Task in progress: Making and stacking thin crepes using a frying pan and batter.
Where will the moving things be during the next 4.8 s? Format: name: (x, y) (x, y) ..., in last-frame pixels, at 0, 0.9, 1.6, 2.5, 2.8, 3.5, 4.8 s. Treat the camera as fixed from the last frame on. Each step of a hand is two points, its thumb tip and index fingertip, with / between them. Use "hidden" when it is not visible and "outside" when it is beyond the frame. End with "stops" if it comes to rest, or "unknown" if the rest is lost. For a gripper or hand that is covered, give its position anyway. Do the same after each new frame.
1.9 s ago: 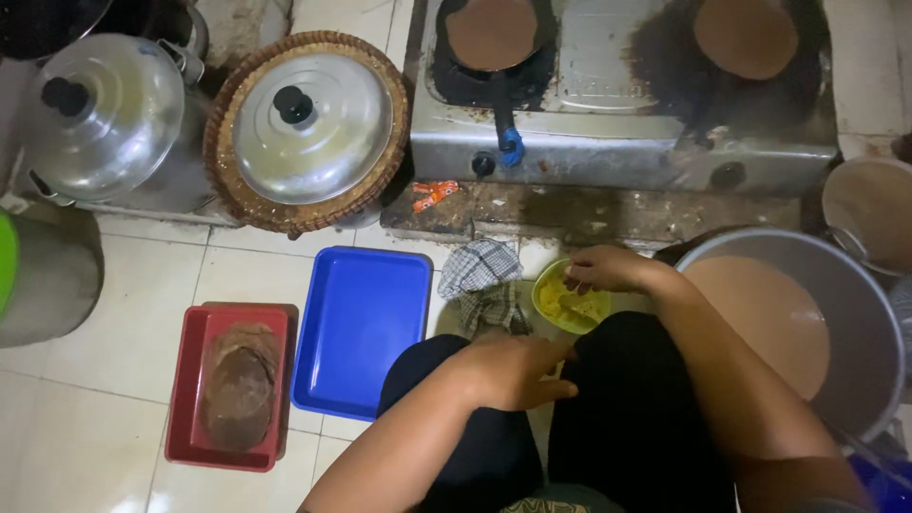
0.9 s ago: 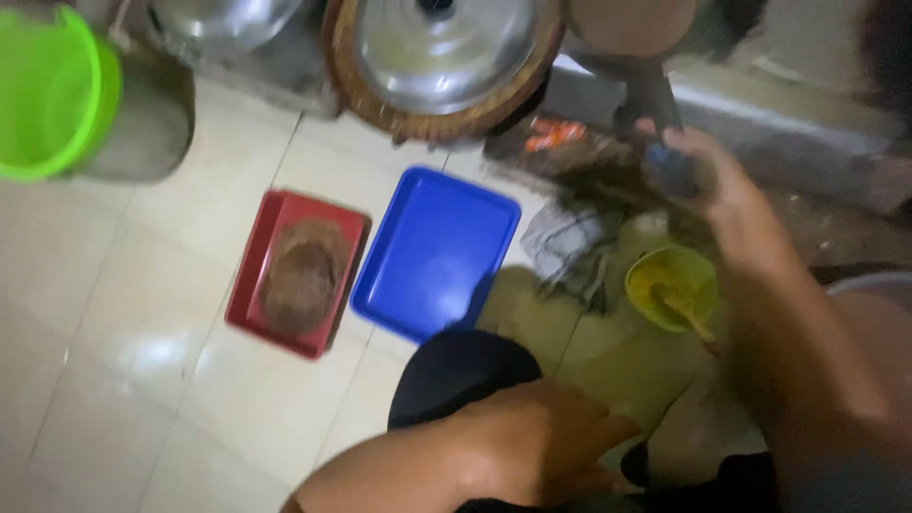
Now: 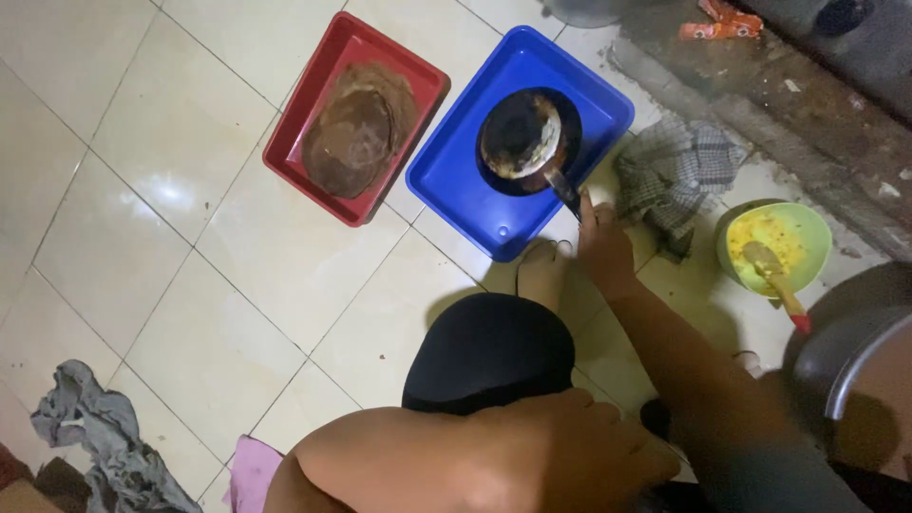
black frying pan with blue-wrapped handle: (524, 140) (524, 110) (512, 129) (462, 86) (459, 39) outside outside
thin brown crepe: hidden hidden hidden (457, 76) (444, 27) outside outside
left hand: (637, 498)/(646, 485) outside/(639, 487) outside/(641, 482) (481, 330)/(493, 320) outside outside outside
right hand: (581, 225)/(586, 190) (592, 199)/(588, 178) (588, 203)/(590, 160) (578, 203)/(561, 191) (623, 232)/(593, 211) (806, 166)/(766, 149) outside

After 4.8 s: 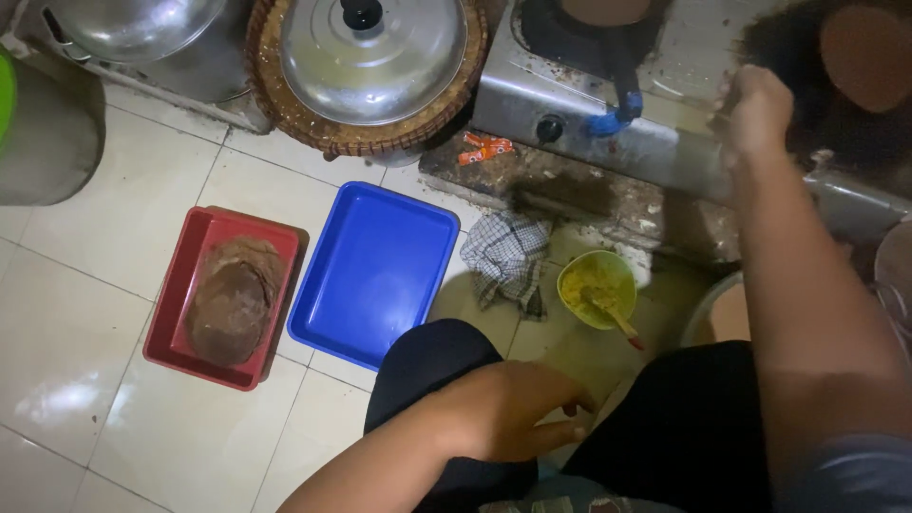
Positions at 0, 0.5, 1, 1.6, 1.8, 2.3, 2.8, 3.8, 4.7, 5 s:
black frying pan with blue-wrapped handle: (607, 20) (607, 20) (607, 20) (607, 20) (607, 20) (607, 20) (607, 20) (609, 33) (619, 43) (450, 116)
thin brown crepe: (606, 10) (606, 10) (606, 10) (606, 10) (606, 10) (606, 10) (606, 10) (607, 24) (485, 91) (439, 116)
left hand: (578, 437)/(588, 420) (583, 482)/(597, 449) (581, 485)/(595, 458) (587, 488)/(597, 466) (586, 490)/(598, 466) (581, 496)/(596, 464) (585, 497)/(599, 464) (586, 491)/(602, 457) (577, 506)/(594, 465) outside/(592, 506)
right hand: (741, 73)/(729, 76) (835, 49)/(814, 63) (795, 71)/(791, 60) (790, 65)/(786, 59) (780, 65)/(777, 61) (750, 58)/(746, 59) (751, 58)/(747, 55) (648, 77)/(633, 82) (648, 67)/(637, 74) (589, 197)/(579, 164)

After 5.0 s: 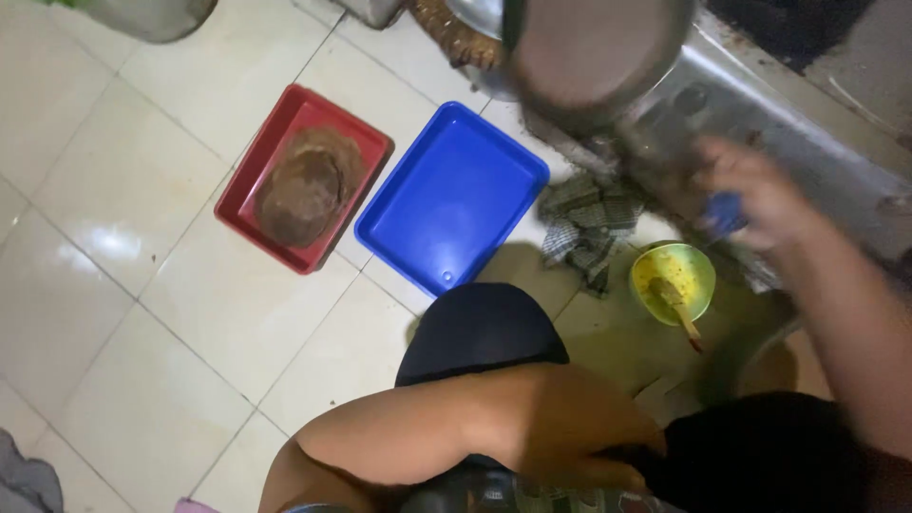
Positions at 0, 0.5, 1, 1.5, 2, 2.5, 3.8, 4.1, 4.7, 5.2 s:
black frying pan with blue-wrapped handle: (596, 46) (460, 146) (449, 158) (408, 106) (368, 134) (404, 138) (405, 147) (392, 155) (414, 164) (379, 143)
thin brown crepe: (590, 40) (513, 65) (452, 86) (402, 102) (362, 135) (397, 119) (398, 124) (398, 152) (441, 175) (496, 183)
left hand: (630, 489)/(647, 462) (630, 465)/(634, 436) (606, 456)/(611, 448) (459, 244)/(474, 253) (431, 233)/(434, 249) (435, 254)/(436, 265) (431, 262)/(432, 268) (416, 260)/(416, 272) (412, 262)/(404, 263) (405, 269)/(407, 271)
right hand: (701, 176)/(696, 141) (527, 227)/(529, 195) (526, 222)/(522, 184) (478, 203)/(478, 211) (457, 212)/(460, 216) (381, 146)/(385, 143) (368, 141)/(373, 142) (403, 153)/(405, 155) (448, 172)/(443, 167) (548, 185)/(552, 187)

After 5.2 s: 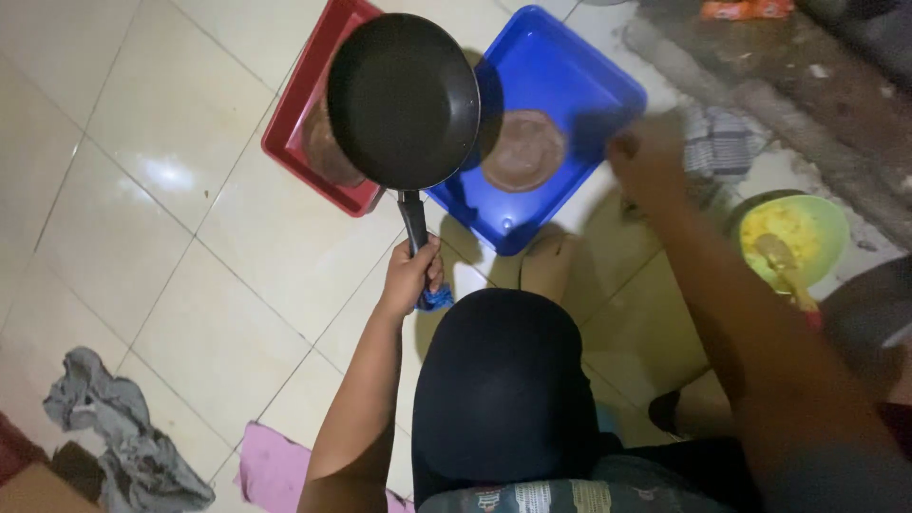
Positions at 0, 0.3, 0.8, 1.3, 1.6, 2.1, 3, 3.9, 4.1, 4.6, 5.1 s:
black frying pan with blue-wrapped handle: (403, 105) (524, 8) outside outside outside outside outside outside outside outside outside
wooden pastry brush with red tip: (788, 274) (788, 274) (768, 249) outside outside outside (892, 317) outside stops
left hand: (435, 246)/(438, 247) (514, 209)/(509, 210) (852, 110)/(825, 122) (776, 159)/(765, 149) (800, 184)/(791, 166) (777, 178)/(770, 150) (884, 215)/(879, 197) (863, 252)/(854, 250) (841, 250)/(825, 249) (837, 294)/(829, 284) (850, 305)/(829, 288)
right hand: (611, 146)/(615, 148) (762, 169)/(748, 160) (859, 272)/(858, 247) outside outside outside (836, 316)/(854, 281) outside outside outside outside

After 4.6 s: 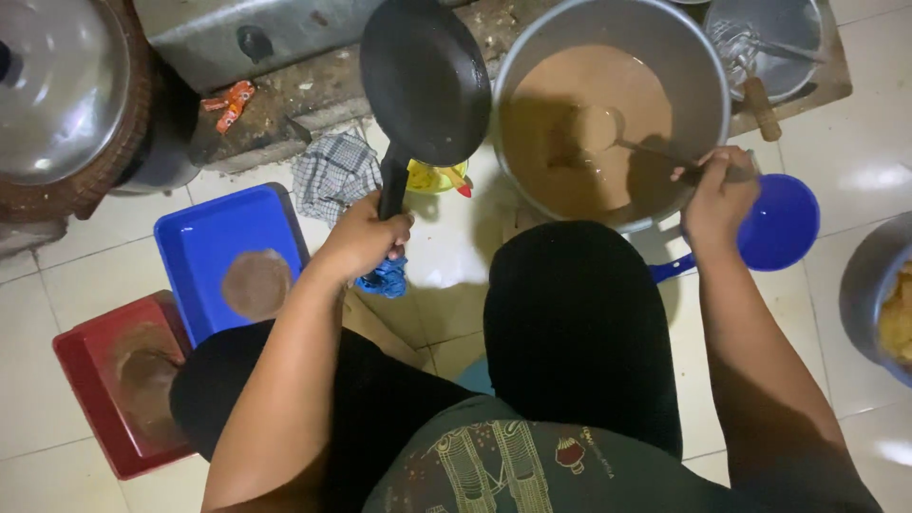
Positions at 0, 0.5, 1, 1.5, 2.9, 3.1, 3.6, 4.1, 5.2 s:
black frying pan with blue-wrapped handle: (425, 83) (450, 86) (440, 82) (434, 87) (451, 92) (450, 91) (463, 89) (480, 84) (570, 75)
long metal ladle: (648, 148) (668, 126) (565, 167) (637, 175) (633, 202) (564, 159) (648, 123) (678, 109) (719, 41)
left hand: (408, 222)/(402, 221) (428, 215)/(419, 215) (422, 210)/(415, 206) (419, 212)/(412, 208) (431, 212)/(422, 196) (432, 212)/(424, 199) (436, 213)/(421, 196) (445, 208)/(433, 190) (518, 189)/(510, 198)
right hand: (724, 151)/(703, 165) (776, 127)/(759, 139) (599, 214)/(595, 201) (647, 179)/(643, 179) (634, 199)/(626, 201) (585, 196)/(576, 192) (694, 119)/(683, 122) (774, 118)/(751, 128) (906, 16)/(862, 44)

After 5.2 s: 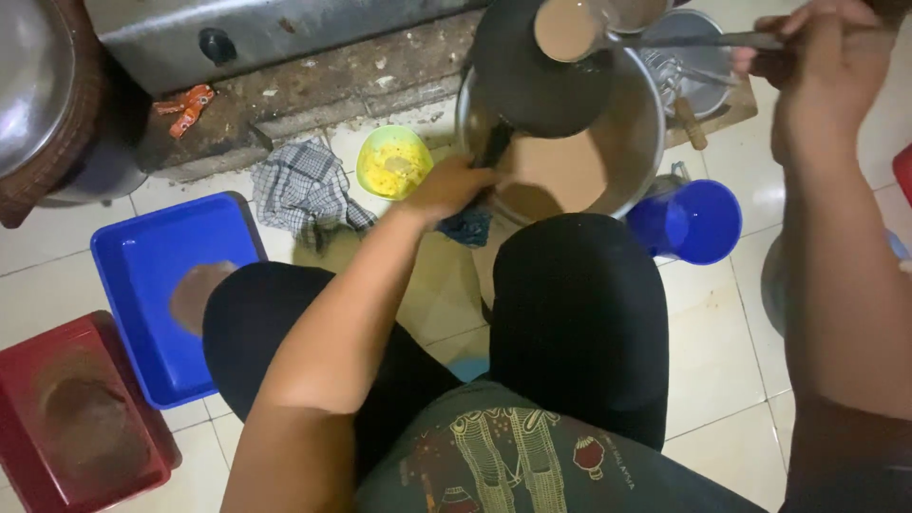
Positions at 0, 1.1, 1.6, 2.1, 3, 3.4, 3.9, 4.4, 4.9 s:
black frying pan with blue-wrapped handle: (542, 66) (547, 52) (507, 37) (450, 114) (451, 60) (403, 111) (459, 83) (425, 6) outside
long metal ladle: (670, 40) (697, 12) (683, 39) (645, 120) (643, 140) (616, 148) (623, 154) (610, 141) (590, 184)
left hand: (495, 175)/(487, 186) (499, 167)/(496, 178) (470, 178)/(458, 177) (422, 206)/(429, 203) (415, 208)/(410, 199) (353, 211)/(349, 226) (437, 220)/(432, 222) (412, 176)/(399, 170) (313, 121)/(308, 132)
right hand: (825, 9)/(792, 34) (782, 60)/(754, 71) (826, 101)/(802, 93) (741, 149)/(724, 151) (724, 162)/(708, 160) (697, 168)/(680, 166) (702, 174)/(687, 175) (653, 191)/(640, 188) (604, 249)/(600, 228)

